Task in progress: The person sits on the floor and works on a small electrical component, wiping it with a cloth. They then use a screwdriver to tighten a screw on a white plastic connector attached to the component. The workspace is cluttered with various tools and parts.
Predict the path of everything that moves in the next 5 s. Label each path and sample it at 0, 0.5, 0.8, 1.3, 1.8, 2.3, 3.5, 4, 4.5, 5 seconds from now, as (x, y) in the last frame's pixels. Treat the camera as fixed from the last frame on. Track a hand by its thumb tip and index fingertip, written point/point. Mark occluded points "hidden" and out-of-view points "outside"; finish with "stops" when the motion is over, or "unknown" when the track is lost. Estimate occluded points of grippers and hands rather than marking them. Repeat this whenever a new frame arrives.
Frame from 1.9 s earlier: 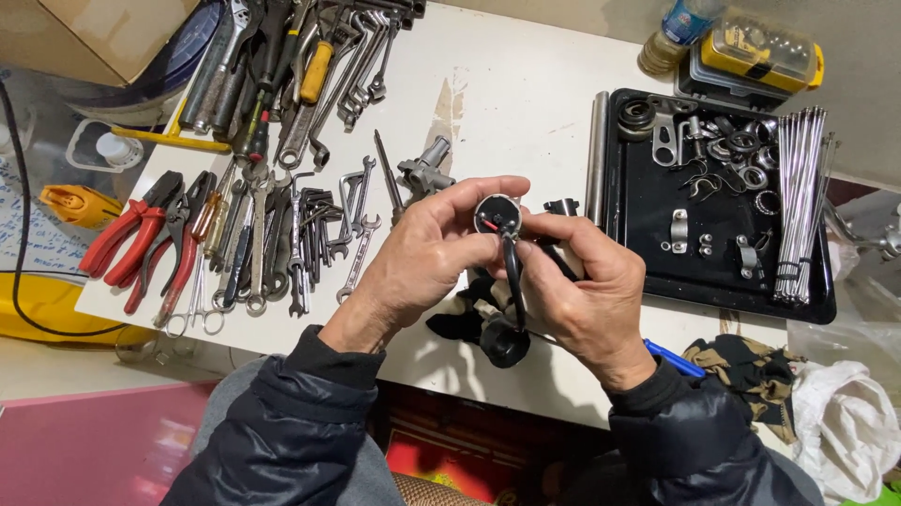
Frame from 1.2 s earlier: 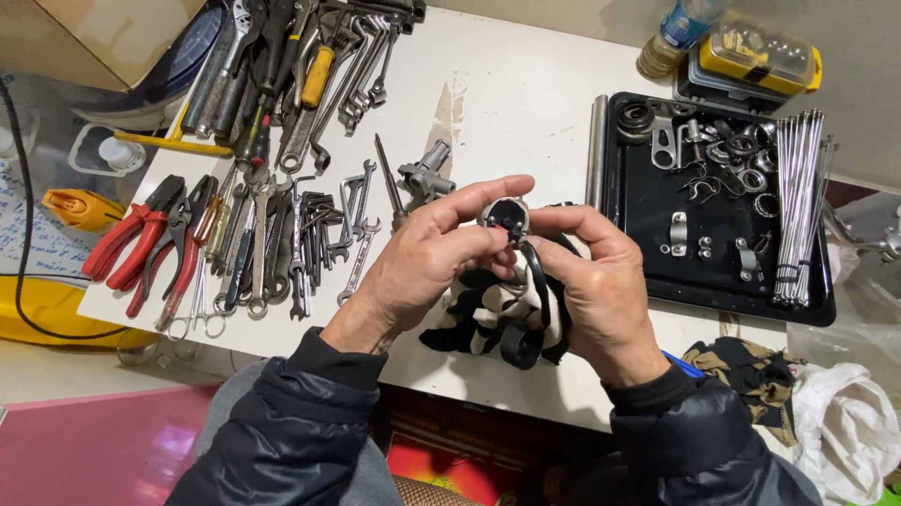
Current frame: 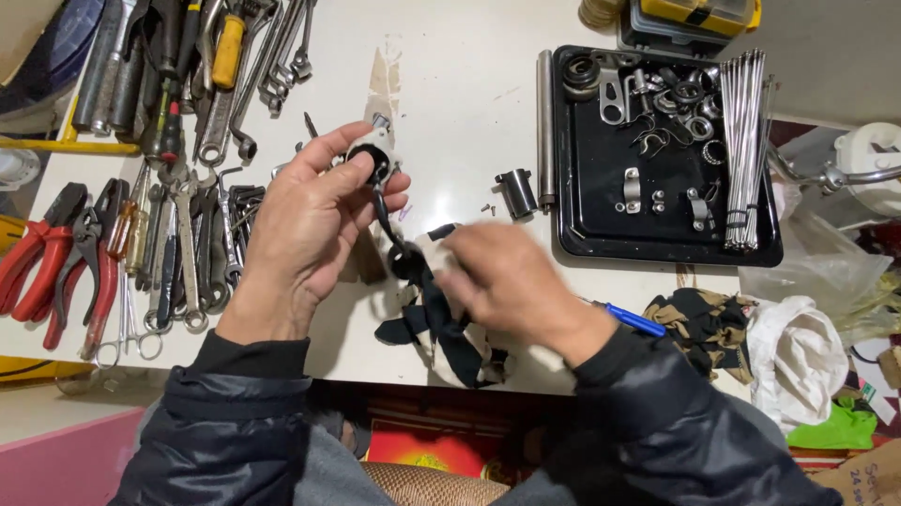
white plastic switch with black cable: (370, 160) (396, 163) (402, 166) (417, 166) (421, 168) (441, 188) (437, 201) (441, 202) (442, 199) (449, 204)
small silver metal shaft: (512, 260) (512, 260) (512, 260) (512, 260) (512, 260) (507, 250) (495, 206) (487, 209) (472, 214) (473, 221)
left hand: (368, 163)/(370, 125) (393, 161)/(400, 137) (397, 164)/(406, 142) (409, 171)/(416, 139) (415, 165)/(421, 134) (433, 179)/(439, 153) (434, 188)/(439, 181) (437, 189)/(443, 184) (433, 188)/(446, 174) (443, 189)/(453, 184)
right hand: (437, 271)/(446, 262) (553, 198)/(554, 207) (525, 224)/(519, 226) (535, 226)/(529, 221) (534, 268)/(520, 246) (518, 262)/(530, 260) (518, 215)/(522, 223) (502, 230)/(499, 204) (497, 239)/(489, 216) (494, 246)/(489, 219)

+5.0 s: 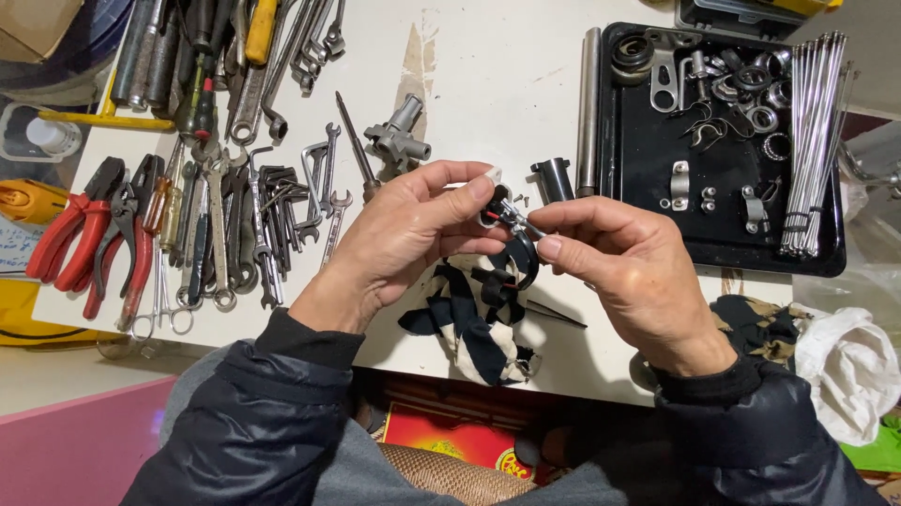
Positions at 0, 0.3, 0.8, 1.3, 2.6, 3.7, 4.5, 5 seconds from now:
white plastic switch with black cable: (493, 201) (494, 201) (489, 188) (491, 194) (515, 235) (513, 220) stops
small silver metal shaft: (522, 225) (523, 224) (537, 213) (540, 214) (560, 212) (575, 211) stops
left hand: (489, 186)/(497, 179) (491, 192)/(495, 177) (502, 219)/(497, 153) (501, 224)/(505, 161) (516, 253)/(544, 205) (512, 231)/(536, 193) (508, 220)/(539, 188) (514, 233)/(540, 193)
right hand: (540, 249)/(536, 219) (540, 250)/(534, 222) (557, 235)/(551, 211) (557, 240)/(554, 210) (579, 227)/(570, 205) (587, 231)/(584, 191) stops

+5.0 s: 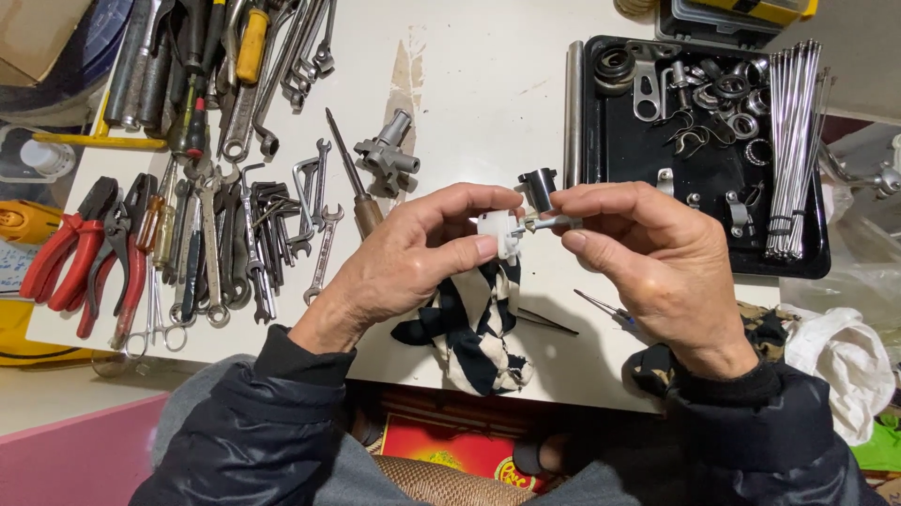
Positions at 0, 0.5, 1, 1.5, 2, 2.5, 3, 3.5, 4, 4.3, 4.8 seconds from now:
white plastic switch with black cable: (498, 233) (497, 233) (497, 234) (502, 240) (506, 243) (515, 243) (512, 246) (513, 244) (506, 243) stops
small silver metal shaft: (546, 224) (544, 223) (542, 227) (543, 233) (549, 236) stops
left hand: (496, 244)/(521, 204) (496, 244)/(521, 204) (496, 244)/(524, 205) (499, 256)/(526, 209) (498, 257)/(526, 214) (503, 259)/(528, 214) (501, 261)/(528, 218) (503, 260)/(530, 217) (494, 249)/(523, 213) (493, 245)/(516, 219) (490, 241)/(518, 223)
right hand: (566, 242)/(564, 201) (562, 236)/(561, 200) (565, 227)/(560, 198) (568, 216)/(560, 223) (562, 240)/(559, 219) (576, 232)/(576, 217) (563, 247)/(568, 231) (567, 228)/(566, 235) (554, 259)/(563, 244) (553, 265)/(565, 248) (553, 268)/(562, 246)

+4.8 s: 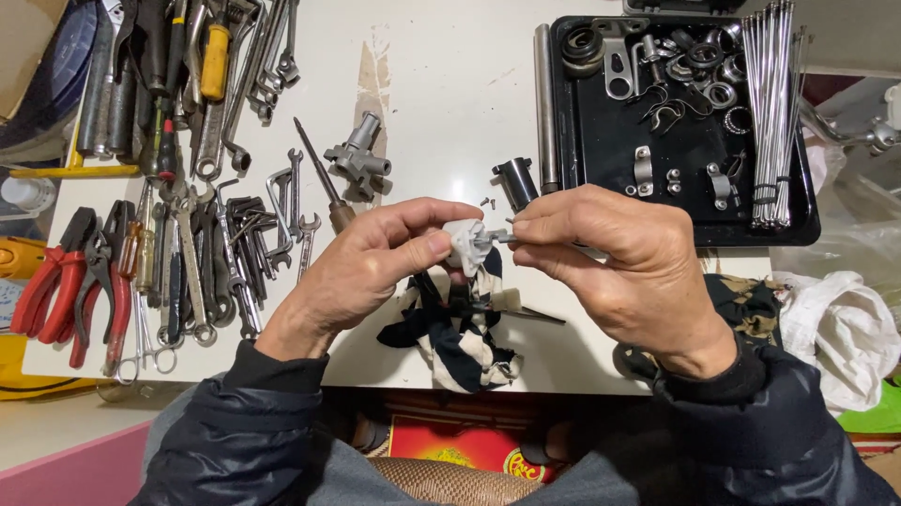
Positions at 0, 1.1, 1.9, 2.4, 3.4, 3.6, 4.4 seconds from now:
white plastic switch with black cable: (467, 245) (468, 241) (461, 225) (463, 223) (466, 221) (468, 222) (461, 214)
small silver metal shaft: (503, 236) (505, 233) (509, 223) (513, 221) (496, 237) stops
left hand: (450, 240)/(480, 219) (450, 232)/(482, 210) (451, 229)/(480, 189) (449, 224)/(472, 187) (459, 231)/(462, 187) stops
right hand: (510, 262)/(515, 240) (523, 238)/(525, 215) (525, 231)/(527, 208) (526, 229)/(527, 203) (486, 250)/(499, 238) (490, 259)/(497, 240) (492, 252)/(506, 243)

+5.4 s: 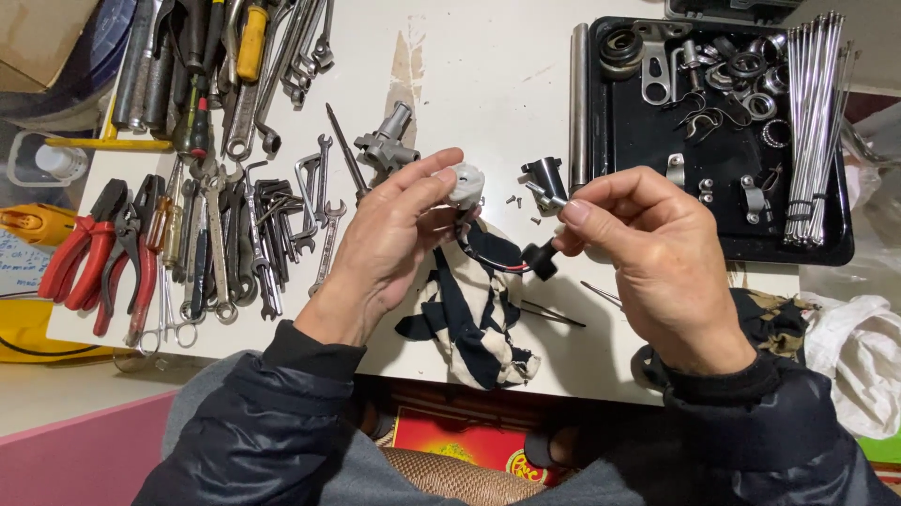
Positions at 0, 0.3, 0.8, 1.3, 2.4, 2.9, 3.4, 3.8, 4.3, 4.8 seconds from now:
white plastic switch with black cable: (465, 187) (462, 194) (460, 193) (460, 199) (453, 192) (452, 189) (451, 188) (454, 191) (471, 203) (484, 223)
small silver metal shaft: (549, 198) (545, 198) (545, 199) (550, 197) (594, 170) (603, 160) (595, 166) (600, 179) (592, 192) (530, 233)
left hand: (452, 179)/(462, 155) (448, 177)/(465, 181) (449, 165)/(466, 177) (452, 162)/(459, 170) (441, 163)/(441, 169) (438, 160)/(447, 171) (439, 158)/(450, 182) (444, 158)/(459, 200) (463, 175)/(472, 204) (488, 198)/(493, 216)
right hand: (568, 210)/(574, 203) (566, 211)/(570, 201) (564, 215)/(567, 198) (564, 217)/(566, 192) (626, 163)/(623, 161) (624, 169)/(626, 157) (607, 186)/(598, 158) (614, 185)/(603, 151) (578, 207)/(590, 185) (522, 240)/(524, 224)

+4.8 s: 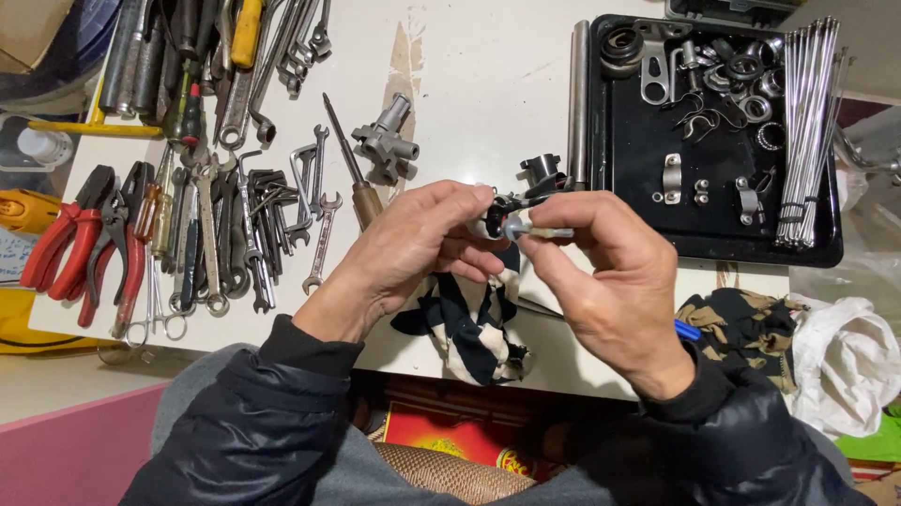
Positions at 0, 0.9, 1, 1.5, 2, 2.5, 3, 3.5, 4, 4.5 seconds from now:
white plastic switch with black cable: (489, 219) (493, 214) (494, 214) (499, 210) (497, 216) (499, 217) (506, 205) (492, 196) (498, 202) (471, 174)
small silver metal shaft: (536, 231) (533, 229) (535, 228) (544, 220) (545, 226) (544, 225) (551, 221) (571, 209) (573, 213) (542, 255)
left hand: (493, 194)/(497, 212) (497, 219)/(495, 206) (497, 218)/(494, 206) (499, 218)/(495, 196) (502, 227)/(496, 201) (504, 227)/(497, 203) (510, 220)/(506, 179) (511, 219)/(490, 163) (512, 221)/(502, 172) (484, 193)/(462, 141)
right hand: (528, 237)/(531, 221) (522, 234)/(520, 228) (524, 232)/(519, 225) (535, 226)/(529, 229) (532, 227)/(526, 233) (531, 228)/(526, 229) (534, 222)/(532, 236) (558, 210)/(554, 214) (559, 216)/(550, 213) (530, 265)/(537, 275)

